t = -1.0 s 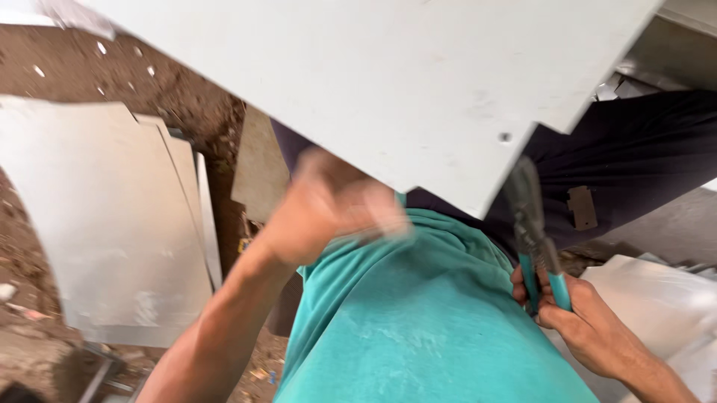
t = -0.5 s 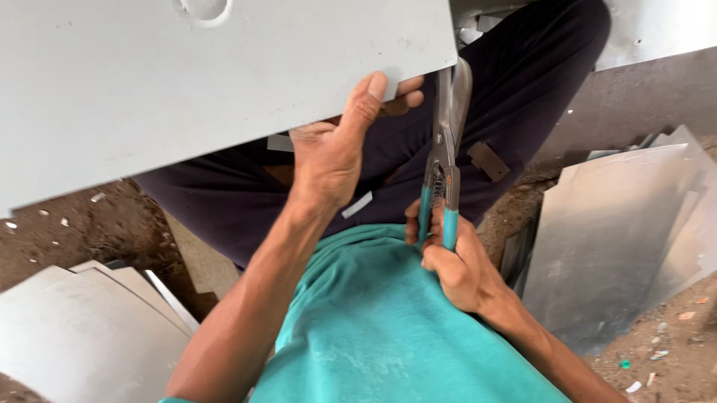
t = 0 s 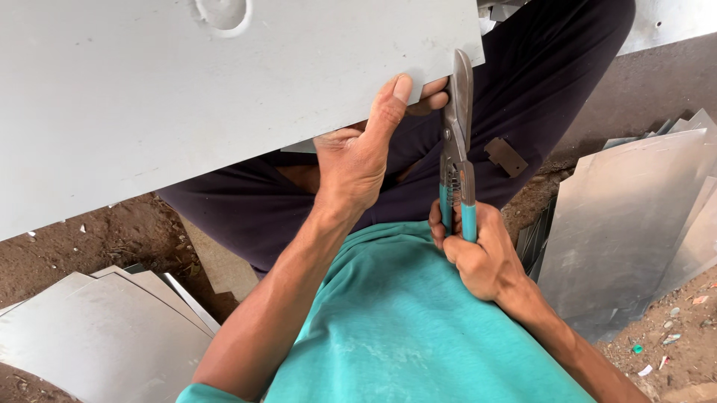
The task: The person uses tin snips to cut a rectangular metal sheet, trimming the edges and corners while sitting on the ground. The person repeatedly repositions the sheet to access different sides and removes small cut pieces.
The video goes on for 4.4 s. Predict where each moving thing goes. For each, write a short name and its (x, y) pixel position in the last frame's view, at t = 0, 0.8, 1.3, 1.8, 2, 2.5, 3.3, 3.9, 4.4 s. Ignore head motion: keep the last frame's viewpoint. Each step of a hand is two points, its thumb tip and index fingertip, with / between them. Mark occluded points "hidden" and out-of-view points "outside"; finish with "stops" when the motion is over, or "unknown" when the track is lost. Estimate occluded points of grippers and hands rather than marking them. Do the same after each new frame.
large gray metal sheet: (213, 84) (154, 82) (166, 67) (190, 70) (142, 73) (152, 64) (74, 116) outside (158, 82)
teal-handled tin snips: (456, 151) (425, 166) (446, 147) (467, 122) (437, 96) (412, 118) (442, 205) (327, 231) (327, 231)
left hand: (398, 101)/(402, 86) (211, 123)/(249, 107) (225, 99)/(277, 99) (251, 97)/(269, 88) (255, 72)/(273, 63) (353, 70)/(358, 52) (354, 3)/(396, 24) outside (205, 258)/(214, 247)
right hand: (450, 247)/(438, 232) (451, 244)/(431, 221) (490, 217)/(468, 193) (555, 175)/(536, 167) (473, 183)/(451, 158) (367, 223)/(367, 190) (474, 230)/(482, 221) (160, 42)/(172, 19) (483, 177)/(489, 166)

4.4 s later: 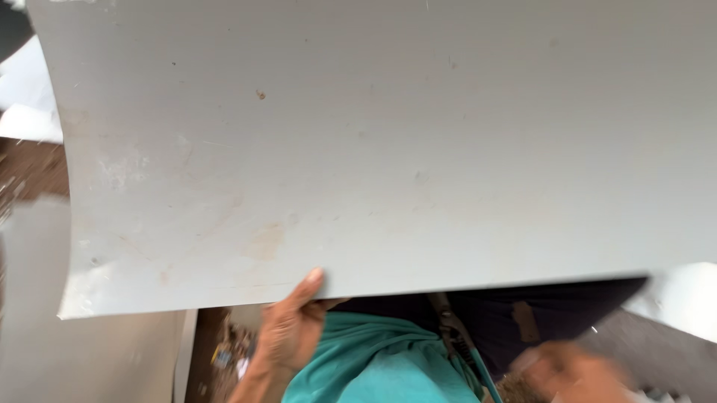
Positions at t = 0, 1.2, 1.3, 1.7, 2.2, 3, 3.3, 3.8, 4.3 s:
large gray metal sheet: (370, 140) (430, 136) (431, 136) (418, 133) (399, 154) (362, 161) (333, 157) (368, 162) (380, 197)
teal-handled tin snips: (454, 334) (537, 278) (540, 276) (555, 284) (547, 293) (499, 327) (461, 316) stops
small brown metal plate: (525, 321) (525, 321) (525, 321) (525, 321) (525, 321) (525, 321) (525, 321) (577, 282) hidden
left hand: (312, 278)/(315, 270) (468, 208)/(472, 206) (470, 212)/(473, 209) (500, 218)/(499, 209) (542, 266)/(558, 248) (498, 272)/(503, 244) (215, 243)/(260, 220) (248, 247)/(252, 244) (270, 300)/(273, 296)
right hand: (540, 341)/(543, 333) (575, 368)/(549, 333) (583, 362)/(568, 342) (548, 352)/(541, 328) (495, 358)/(492, 351) (492, 386)/(481, 380) (511, 333)/(522, 344) (580, 268)/(577, 258) (633, 251)/(642, 235)

